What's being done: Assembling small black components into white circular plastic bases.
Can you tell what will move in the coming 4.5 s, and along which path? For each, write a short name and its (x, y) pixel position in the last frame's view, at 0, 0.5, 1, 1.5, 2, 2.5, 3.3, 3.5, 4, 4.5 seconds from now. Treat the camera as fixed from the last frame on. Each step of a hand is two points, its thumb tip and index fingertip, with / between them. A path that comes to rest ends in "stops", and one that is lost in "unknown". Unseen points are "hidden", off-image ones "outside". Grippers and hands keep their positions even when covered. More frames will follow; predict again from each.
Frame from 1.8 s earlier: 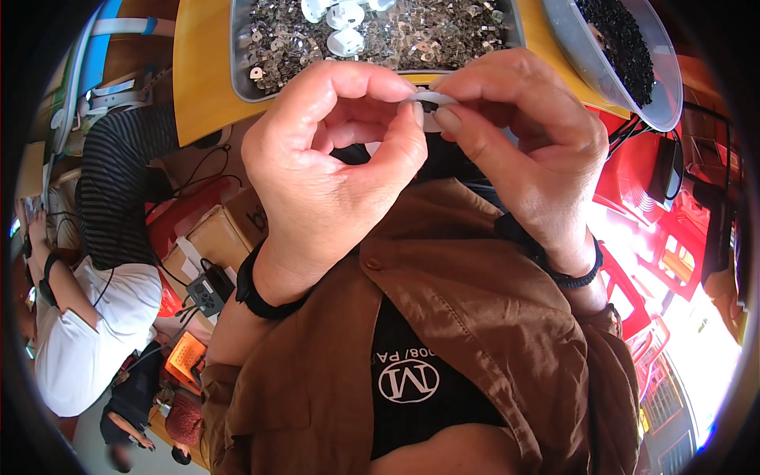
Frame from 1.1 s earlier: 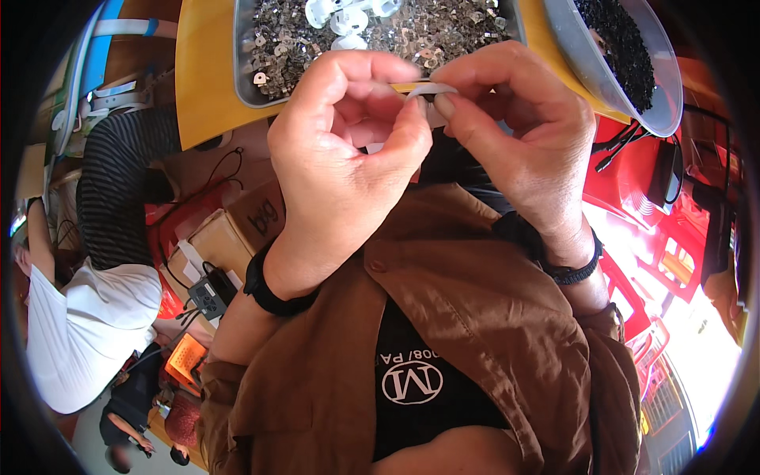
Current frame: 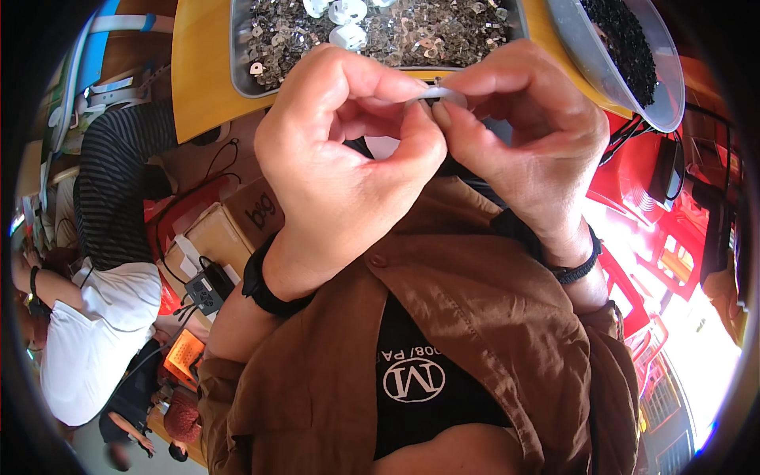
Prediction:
white round plastic base with black insert: (436, 95) (443, 85) (455, 94) (431, 97) (432, 98) (422, 94) (413, 93) (415, 90) (423, 97) (426, 85)
left hand: (417, 104)/(409, 83) (423, 110)/(412, 66) (433, 117)/(428, 79) (412, 103)/(414, 73) (410, 108)/(413, 77) (423, 104)/(416, 73) (395, 100)/(398, 68) (403, 104)/(402, 67) (409, 110)/(411, 82) (404, 99)/(402, 74)
right hand: (450, 108)/(456, 87) (449, 96)/(457, 54) (471, 102)/(479, 75) (458, 104)/(456, 70) (452, 106)/(458, 78) (442, 99)/(452, 71) (434, 111)/(437, 71) (440, 97)/(441, 61) (438, 100)/(441, 75) (439, 92)/(445, 71)

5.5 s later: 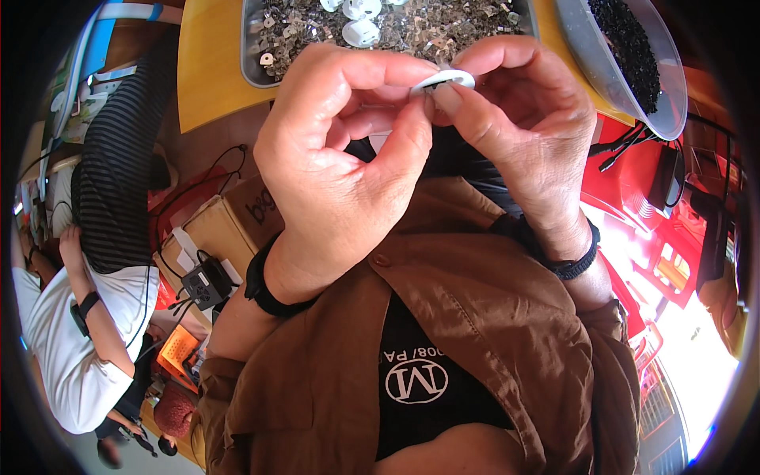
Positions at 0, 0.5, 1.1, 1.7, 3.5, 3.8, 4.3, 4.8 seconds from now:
white round plastic base with black insert: (442, 84) (443, 88) (421, 86) (408, 99) hidden hidden hidden hidden
white round plastic base: (361, 8) (361, 8) (361, 8) (361, 8) (361, 8) outside outside (398, 62)
left hand: (426, 103)/(420, 63) (426, 106)/(420, 68) (414, 99)/(407, 63) (403, 93)/(403, 70) (307, 98)/(294, 84) (304, 93)/(300, 80) (352, 71)/(334, 33) (400, 115)/(380, 41)
right hand: (449, 92)/(459, 61) (446, 89)/(462, 65) (449, 94)/(447, 65) (432, 117)/(435, 79) unknown

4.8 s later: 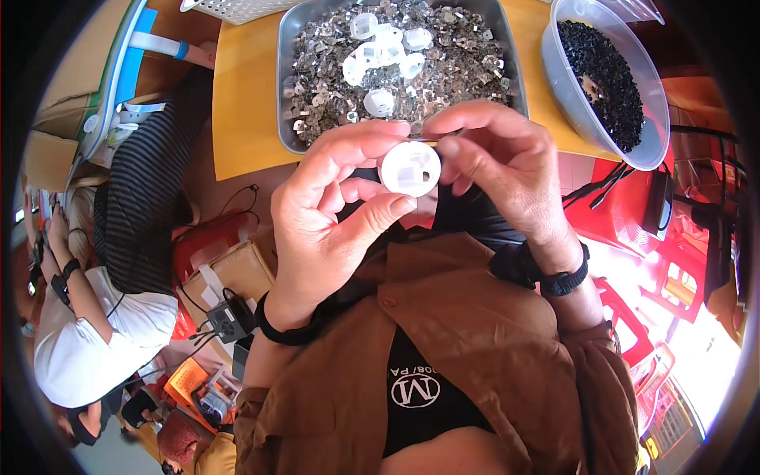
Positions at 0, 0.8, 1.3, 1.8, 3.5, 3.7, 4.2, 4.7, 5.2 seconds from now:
white round plastic base: (411, 169) (370, 183) (367, 167) (404, 164) (416, 174) (422, 183) (427, 205) (428, 201) (429, 194)
small silver metal clip: hidden (436, 113) (447, 100) (429, 171) (418, 189) (420, 199) (424, 206) (426, 207) (425, 197)
left hand: (412, 195)/(397, 134) (376, 214)/(354, 163) (371, 192)/(353, 135) (410, 190)/(397, 134) (414, 204)/(405, 147) (413, 206)/(412, 153) (409, 212)/(432, 169) (410, 218)/(429, 173) (414, 209)/(427, 162)
right hand: (447, 145)/(436, 131) (454, 116)/(448, 108) (464, 110)/(463, 93) (442, 164)/(456, 155) (440, 187)/(436, 183) (440, 191)/(436, 186) (431, 232)/(434, 209) (439, 214)/(446, 195) (449, 212)/(439, 194)

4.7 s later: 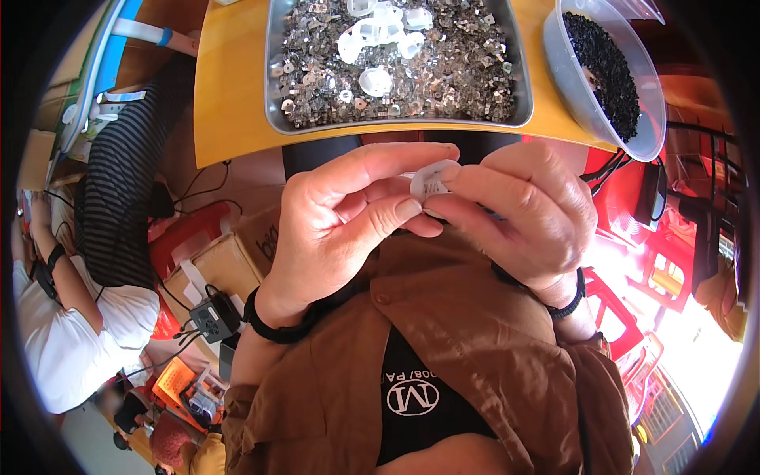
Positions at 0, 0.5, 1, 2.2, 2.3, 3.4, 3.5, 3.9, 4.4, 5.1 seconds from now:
white round plastic base: (435, 180) (435, 172) (412, 151) (423, 143) (424, 143) (415, 159) (426, 153) (425, 166) (431, 169) (438, 174)
small silver metal clip: (435, 185) (431, 176) (410, 148) (418, 143) (420, 143) (415, 159) (426, 153) (426, 164) (431, 168) hidden
small black component: hidden hidden hidden hidden hidden hidden hidden (600, 71) (607, 73) (486, 167)
left hand: (417, 197)/(435, 150) (421, 188)/(433, 138) (410, 155)/(415, 118) (409, 158)/(417, 105) (411, 159)/(419, 106) (412, 160)/(419, 136) (425, 162)/(428, 125) (425, 166)/(430, 135) (435, 163)/(443, 137) (483, 179)/(476, 163)
right hand: (446, 194)/(460, 171) (454, 193)/(448, 172) (457, 181)/(454, 134) (447, 181)/(441, 145) (448, 180)/(441, 144) (595, 83)/(594, 78) (596, 85)/(594, 79) (604, 80)/(603, 65) (610, 87)/(610, 68) (487, 172)/(506, 151)

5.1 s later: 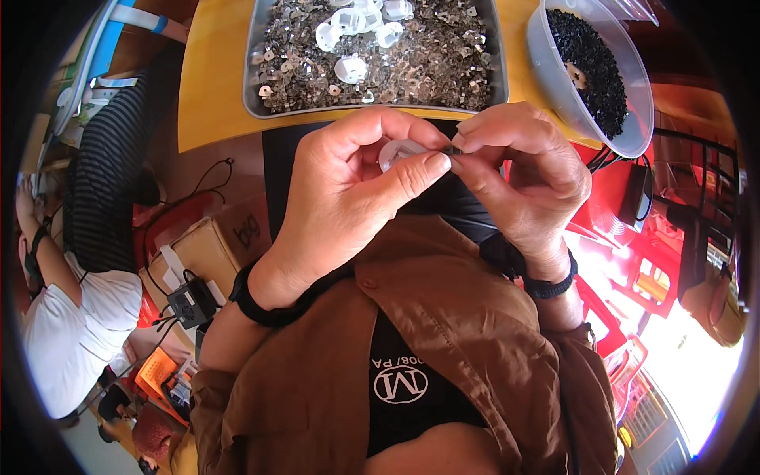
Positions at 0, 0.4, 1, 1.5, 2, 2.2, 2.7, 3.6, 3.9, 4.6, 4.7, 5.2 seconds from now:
white round plastic base: (403, 157) (373, 158) (385, 162) (370, 164) (372, 166) (370, 163) (390, 148) (407, 163) (408, 165) (413, 161) stops
small silver metal clip: hidden hidden (384, 161) hidden hidden hidden (389, 147) (404, 165) (405, 167) hidden hidden hidden
small black component: (452, 151) (430, 143) (432, 150) (422, 150) (421, 153) (421, 152) (430, 143) (413, 150) (411, 154) (411, 150) (410, 151) (415, 161)
left hand: (447, 163)/(443, 148) (412, 150)/(407, 130) (421, 164)/(417, 144) (408, 159)/(405, 143) (405, 163)/(402, 145) (409, 160)/(403, 145) (406, 166)/(406, 125) (409, 186)/(406, 134) (411, 189)/(408, 135) (401, 157)/(404, 132) (399, 157)/(403, 133) (403, 165)/(405, 145)
right hand: (455, 158)/(471, 134) (442, 165)/(452, 143) (441, 161)/(438, 148) (438, 159)/(435, 141) (430, 154)/(424, 148) (429, 158)/(429, 145) (439, 145)/(434, 135) (435, 156)/(435, 149) (439, 156)/(436, 149) (440, 149)/(442, 134) (437, 152)/(443, 121) (423, 168)/(431, 140)

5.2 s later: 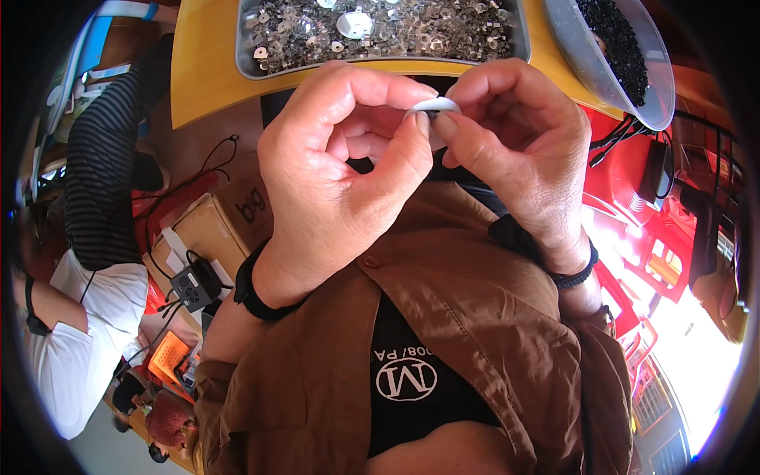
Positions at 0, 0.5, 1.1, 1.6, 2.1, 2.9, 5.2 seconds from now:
white round plastic base: (435, 112) (436, 96) (427, 95) (430, 96) (436, 107) (415, 108) (439, 99)
small black component: (432, 114) (433, 95) (424, 99) (434, 95) (426, 98) (413, 104) hidden
left hand: (419, 118)/(421, 95) (427, 105)/(426, 80) (418, 111)/(415, 85) (416, 115)/(417, 76) (422, 117)/(430, 96) (404, 107)/(405, 83) (399, 112)/(410, 88)
right hand: (443, 122)/(450, 91) (444, 101)/(455, 84) (440, 103)/(450, 87) (443, 102)/(450, 63) (443, 107)/(457, 85) (439, 116)/(453, 99) (446, 100)/(449, 75)

